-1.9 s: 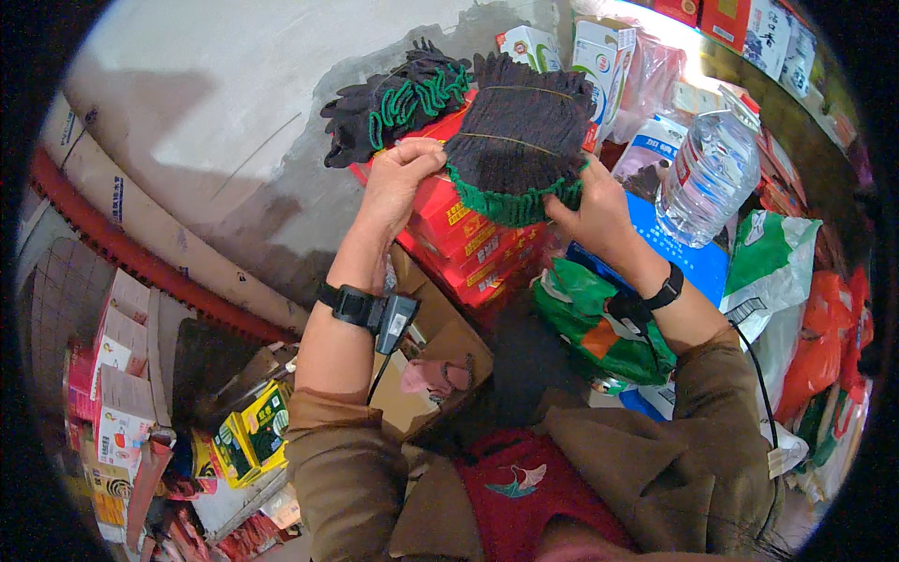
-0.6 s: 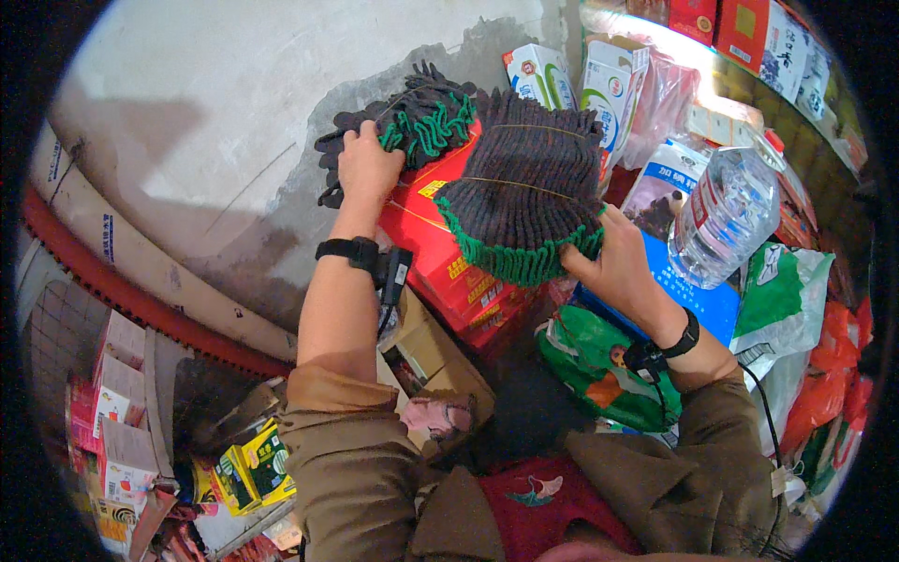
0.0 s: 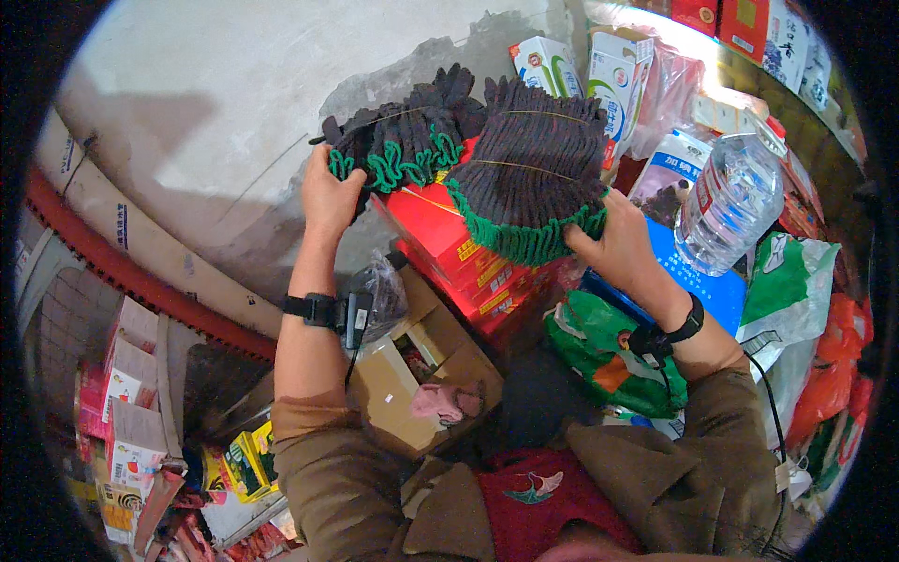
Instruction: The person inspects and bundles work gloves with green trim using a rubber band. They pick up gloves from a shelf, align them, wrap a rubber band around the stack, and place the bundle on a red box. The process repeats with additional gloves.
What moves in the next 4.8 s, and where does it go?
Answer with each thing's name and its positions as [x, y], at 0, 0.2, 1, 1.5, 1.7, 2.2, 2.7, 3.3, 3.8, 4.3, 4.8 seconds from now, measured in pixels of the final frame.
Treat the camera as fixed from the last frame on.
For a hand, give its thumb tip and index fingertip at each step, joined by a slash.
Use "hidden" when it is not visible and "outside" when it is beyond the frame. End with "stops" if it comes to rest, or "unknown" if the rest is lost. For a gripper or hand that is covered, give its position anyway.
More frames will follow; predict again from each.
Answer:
neat banded stack of green-cuffed gloves: [531, 171] [532, 172] [536, 173] [531, 155] [519, 123] [442, 141] [455, 202] [454, 226] stops
loose bunch of green-cuffed gloves: [400, 136] [407, 132] [410, 132] [348, 172] [322, 232] [335, 331] [375, 376] [391, 400] [392, 406] [397, 394] [402, 388]
thin yellow rubber band: [396, 114] [400, 111] [403, 111] [309, 174] [284, 234] [304, 346] [349, 394] [399, 409] [403, 418] [401, 426] [413, 412]
left hand: [356, 169]/[336, 151] [362, 163]/[353, 120] [398, 142]/[368, 128] [312, 213]/[291, 209] [288, 282]/[270, 272] [314, 387]/[296, 380] [362, 428]/[346, 426] [413, 428]/[392, 421] [417, 441]/[365, 424] [417, 416]/[375, 409] [420, 425]/[397, 399]
right hand: [568, 227]/[578, 194] [568, 226]/[577, 191] [572, 227]/[579, 194] [590, 171]/[589, 160] [582, 119]/[579, 119] [475, 132]/[497, 119] [486, 192]/[502, 173] [421, 408]/[419, 401] [424, 412]/[427, 407] [426, 447]/[420, 444] [430, 431]/[424, 432]

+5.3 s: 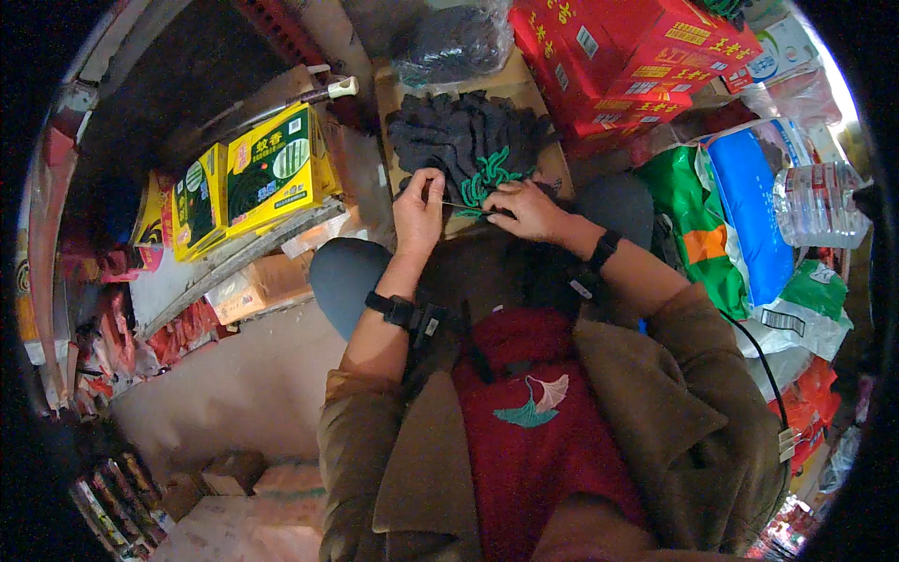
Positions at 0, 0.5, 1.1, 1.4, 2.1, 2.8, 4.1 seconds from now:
thin yellow rubber band: [461, 207] [460, 211] [414, 254] hidden hidden hidden hidden
left hand: [444, 177]/[439, 171] [448, 217]/[449, 217] [394, 247]/[406, 252] [235, 267]/[247, 265] [154, 269]/[162, 261] [149, 261]/[157, 257] [276, 283]/[279, 271]
right hand: [491, 222]/[485, 210] [515, 204]/[479, 187] [501, 160]/[484, 137] [507, 182]/[489, 156] [526, 178]/[515, 151] [529, 184]/[518, 162] [519, 203]/[533, 163]

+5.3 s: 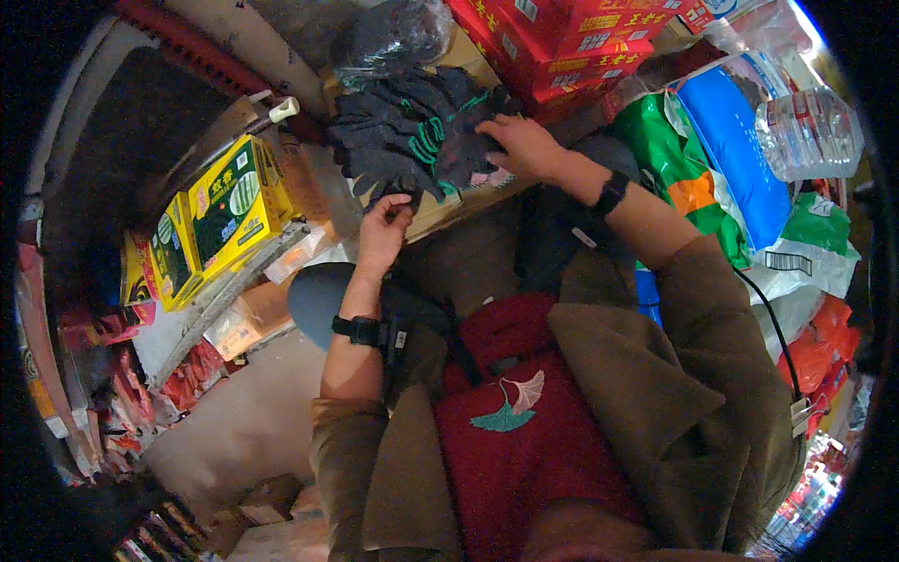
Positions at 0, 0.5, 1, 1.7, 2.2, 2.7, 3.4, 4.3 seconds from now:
single dark glove with green trim: [410, 194] [420, 201] [410, 206] [397, 209] [411, 220] [413, 220] [417, 232] [392, 237]
pink cloth with checked edging: [492, 177] [492, 177] [492, 177] [492, 177] [473, 176] [486, 174] [408, 201] [475, 176]
left hand: [410, 212]/[408, 201] [425, 205]/[407, 207] [399, 210]/[401, 204] [374, 215]/[379, 200] [387, 234]/[395, 208] [389, 245]/[399, 207] [406, 239]/[402, 187] [367, 267]/[370, 201]
right hand: [492, 156]/[479, 129] [462, 127]/[464, 123] [486, 182]/[465, 162] [504, 171]/[494, 152] [490, 182]/[483, 173] [520, 132]/[513, 132] [422, 218]/[402, 190] [480, 179]/[468, 153]

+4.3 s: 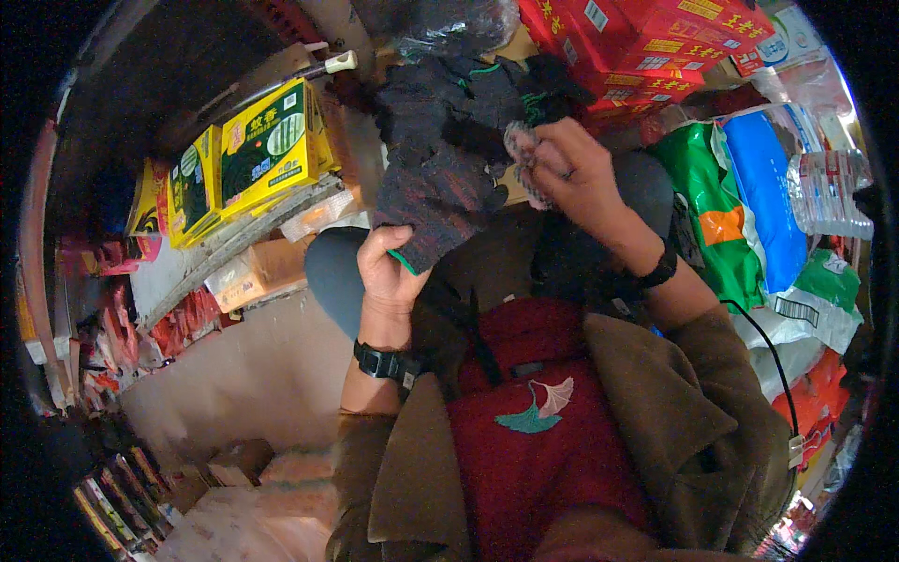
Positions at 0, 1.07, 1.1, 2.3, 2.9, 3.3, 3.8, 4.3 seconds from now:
single dark glove with green trim: [433, 208] [422, 194] [421, 195] [422, 187] [442, 231] [440, 209] [432, 220] [415, 181]
pink cloth with checked edging: [531, 162] [515, 195] [516, 187] [493, 204] [455, 186] [511, 149] [479, 189] [459, 199]
left hand: [403, 232]/[415, 168] [386, 209]/[401, 168] [385, 207]/[400, 168] [376, 192]/[401, 166] [408, 209]/[432, 182] [373, 202]/[406, 172] [370, 196]/[414, 164] [378, 202]/[422, 165]
right hand: [531, 167]/[526, 139] [518, 202]/[509, 175] [522, 193]/[514, 164] [495, 202]/[484, 184] [465, 193]/[455, 171] [502, 157]/[504, 124] [477, 198]/[468, 171] [454, 206]/[450, 172]

